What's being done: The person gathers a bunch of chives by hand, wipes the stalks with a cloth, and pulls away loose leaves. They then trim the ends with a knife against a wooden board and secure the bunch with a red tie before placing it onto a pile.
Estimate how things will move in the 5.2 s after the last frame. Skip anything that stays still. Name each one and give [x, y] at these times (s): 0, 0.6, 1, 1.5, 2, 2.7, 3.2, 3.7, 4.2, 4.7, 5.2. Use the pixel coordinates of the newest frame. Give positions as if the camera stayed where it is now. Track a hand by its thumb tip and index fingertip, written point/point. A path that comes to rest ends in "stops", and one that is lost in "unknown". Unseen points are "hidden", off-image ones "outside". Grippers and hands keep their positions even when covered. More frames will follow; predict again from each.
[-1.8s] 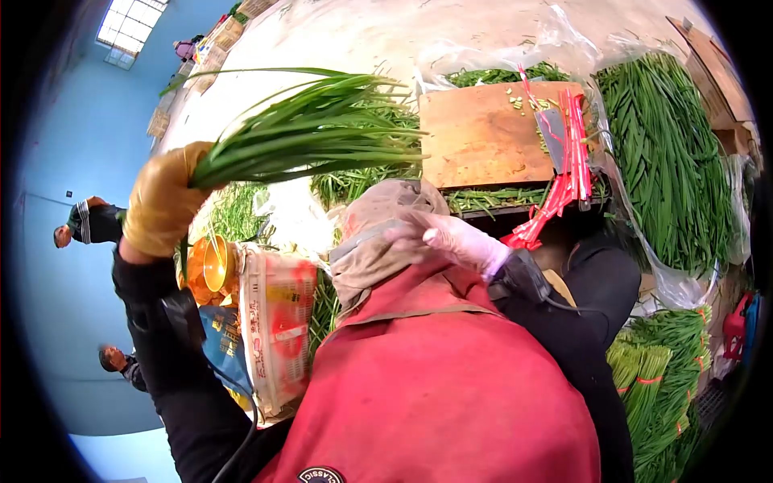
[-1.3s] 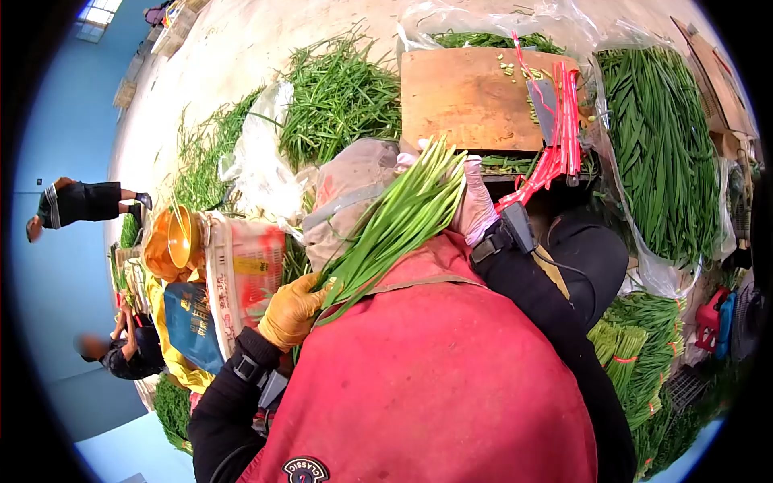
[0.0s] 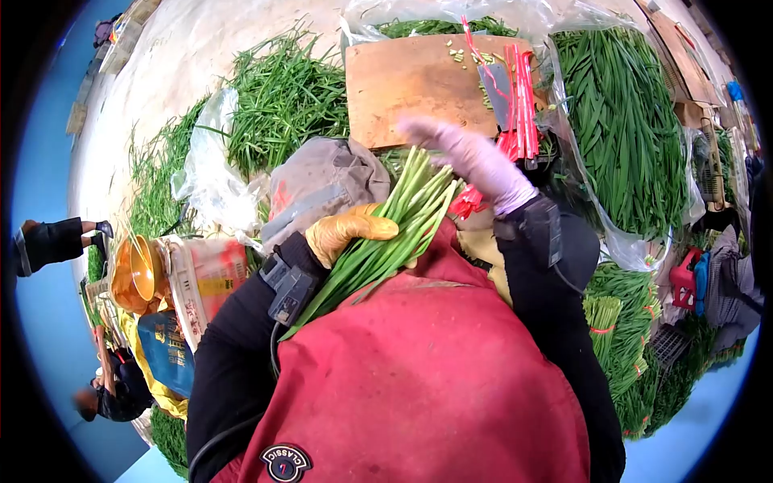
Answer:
slim bunch of green chives: [380, 239] [377, 240] [384, 238] [385, 240] [388, 240] [389, 237] [431, 205] [486, 134] [414, 114] [281, 246] [259, 253]
grey-brown wiping cloth: [324, 184] [324, 184] [324, 184] [324, 184] [324, 184] [324, 184] [324, 184] [324, 184] [324, 184] [317, 193] [269, 204]
left hand: [393, 230]/[423, 223] [389, 209]/[411, 206] [411, 238]/[419, 222] [409, 241]/[420, 218] [412, 243]/[423, 222] [414, 237]/[426, 232] [328, 255]/[349, 246] [376, 239]/[318, 26] [340, 155]/[395, 48] [279, 271]/[278, 216] [254, 272]/[241, 218]
right hand: [437, 132]/[408, 125] [420, 194]/[402, 166] [421, 191]/[423, 168] [431, 196]/[432, 180] [430, 185]/[426, 181] [414, 193]/[381, 174] [603, 130]/[593, 103] [615, 90]/[597, 50] [504, 60]/[498, 38] [373, 165]/[376, 173] [339, 198]/[328, 190]

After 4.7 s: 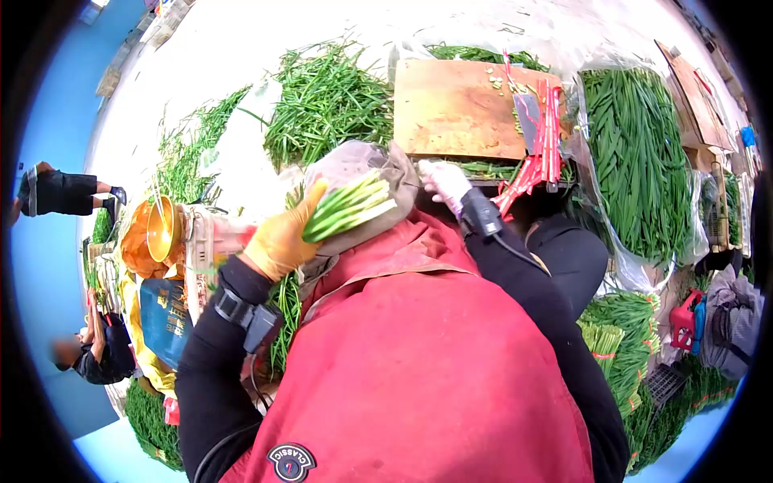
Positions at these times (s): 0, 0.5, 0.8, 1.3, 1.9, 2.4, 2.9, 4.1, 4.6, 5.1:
slim bunch of green chives: [329, 215] [300, 222] [302, 229] [305, 235] [303, 236] [286, 250] [302, 248] [292, 244] stops
grey-brown wiping cloth: [368, 175] [340, 169] [339, 173] [332, 176] [347, 188] [350, 198] [307, 180] [337, 168] [347, 181] [356, 185]
left hand: [319, 241]/[333, 185] [289, 241]/[290, 186] [289, 252]/[295, 200] [296, 256]/[297, 195] [301, 258]/[291, 205] [296, 268]/[311, 237] [297, 263]/[346, 247] [311, 259]/[310, 234] [307, 269]/[310, 242] [304, 275]/[308, 247]
right hand: [419, 163]/[417, 173] [392, 180]/[383, 171] [363, 217]/[360, 211] [332, 219]/[327, 214] [398, 187]/[393, 188] [385, 201]/[388, 194] [349, 188]/[334, 145] [310, 207]/[313, 208] [363, 148]/[360, 149] [368, 178]/[371, 170]

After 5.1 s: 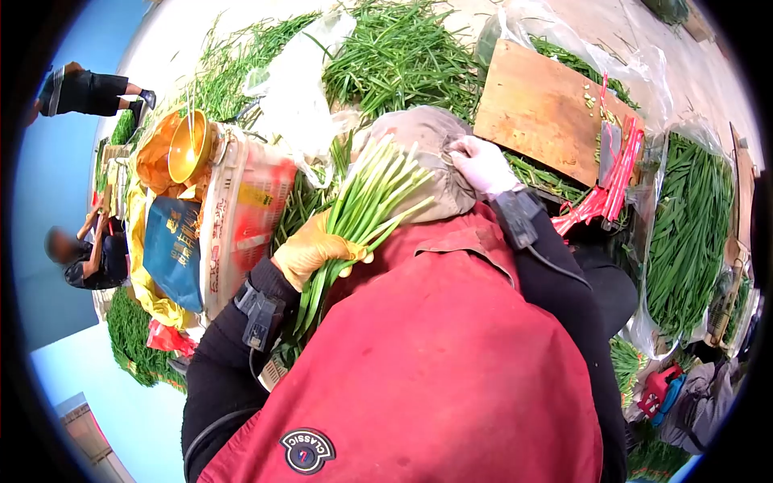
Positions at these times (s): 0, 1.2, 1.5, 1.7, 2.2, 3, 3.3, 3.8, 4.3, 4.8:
slim bunch of green chives: [353, 217] [383, 220] [389, 223] [395, 228] [420, 230] [498, 216] [517, 225] [560, 220] [568, 241] [651, 226]
grey-brown wiping cloth: [425, 155] [408, 139] stops
left hand: [363, 255]/[372, 221] [388, 260]/[400, 223] [386, 265]/[399, 230] [393, 266]/[409, 227] [395, 263]/[431, 222] [465, 235]/[494, 209] [472, 242]/[508, 212] [533, 215]/[551, 205] [577, 166]/[569, 151] [574, 229]/[633, 160]
right hand: [449, 156]/[452, 148] [452, 178]/[451, 173] [506, 167]/[497, 176] [472, 194]/[468, 186] [553, 158]/[525, 138] [558, 170]/[552, 154] [568, 177]/[558, 160] [629, 203]/[601, 166] [587, 185]/[576, 165] [653, 177]/[644, 158]

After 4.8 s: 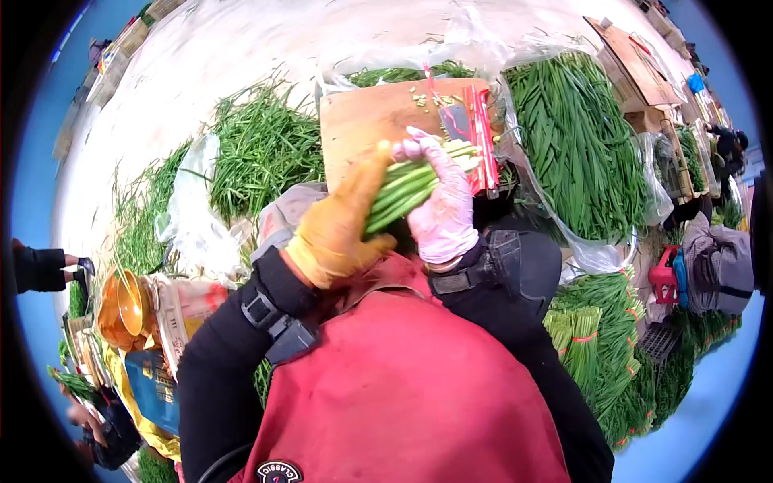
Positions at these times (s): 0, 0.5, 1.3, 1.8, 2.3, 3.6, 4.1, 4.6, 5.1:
slim bunch of green chives: [396, 196] [344, 105] [381, 138] [399, 127] [374, 137] stops
single red tie: [431, 87] [436, 94] [412, 152] [395, 98] stops
thick bunch of leafy chives: hidden hidden hidden hidden hidden [558, 118] [559, 124] [555, 127] [556, 152]
left hand: [386, 234]/[387, 147] [322, 122]/[330, 83] [398, 143]/[398, 101] [407, 142]/[408, 91] [477, 111]/[476, 69] [554, 84]/[554, 77] [555, 95]/[549, 79] [546, 92]/[545, 83] [546, 101]/[542, 88]
right hand: [429, 140]/[415, 131] [455, 132]/[459, 120] [421, 172]/[422, 166] [485, 145]/[471, 126] [542, 64]/[580, 53] [548, 73]/[546, 60] [555, 78]/[553, 64] [554, 79]/[553, 64] [565, 88]/[562, 71]

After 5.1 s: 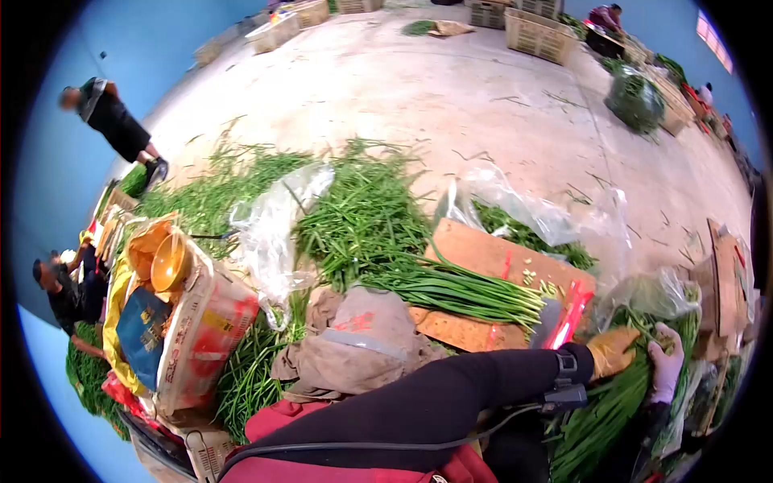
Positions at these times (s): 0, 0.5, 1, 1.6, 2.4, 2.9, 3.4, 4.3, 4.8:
thick bunch of leafy chives: [604, 405] [630, 404] [648, 421] hidden outside [362, 450] [363, 443] [395, 444] [470, 450]
left hand: [630, 354]/[636, 336] [618, 363]/[644, 354] [665, 358]/[667, 336] [628, 368]/[632, 365] [590, 275]/[597, 228] [363, 416]/[409, 410] [368, 421]/[409, 415] [465, 449]/[498, 408] outside/[453, 468]
right hand: [653, 347]/[662, 326] [670, 368]/[683, 347] [683, 404]/[698, 381] unknown

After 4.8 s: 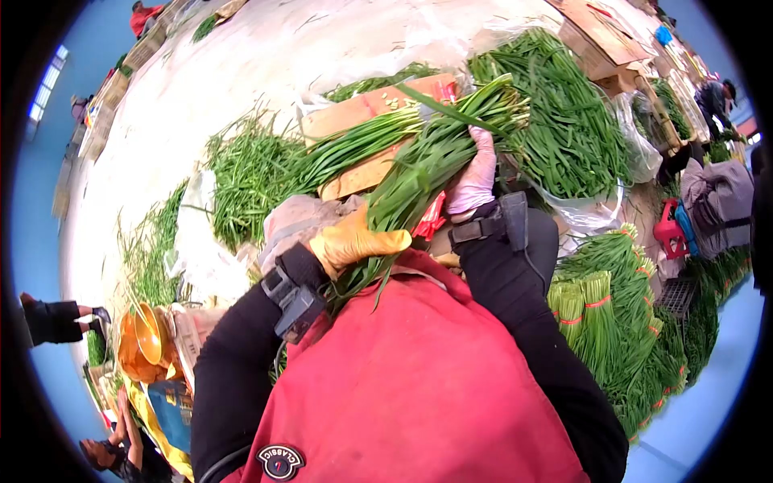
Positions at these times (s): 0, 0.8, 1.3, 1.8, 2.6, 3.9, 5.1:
thick bunch of leafy chives: [417, 179] [346, 227] [313, 244] [325, 245] [308, 256] [307, 265] [320, 252]
left hand: [413, 237]/[421, 202] [282, 268]/[284, 257] [271, 293]/[274, 266] [269, 290]/[270, 270] [241, 283]/[244, 267] [232, 270]/[240, 258] [266, 297]/[263, 277]
right hand: [475, 125]/[456, 112] [403, 253]/[390, 236] [363, 262]/[338, 210] [418, 194]/[416, 192] [375, 228]/[374, 206] [352, 216]/[352, 225] [420, 219]/[400, 204]

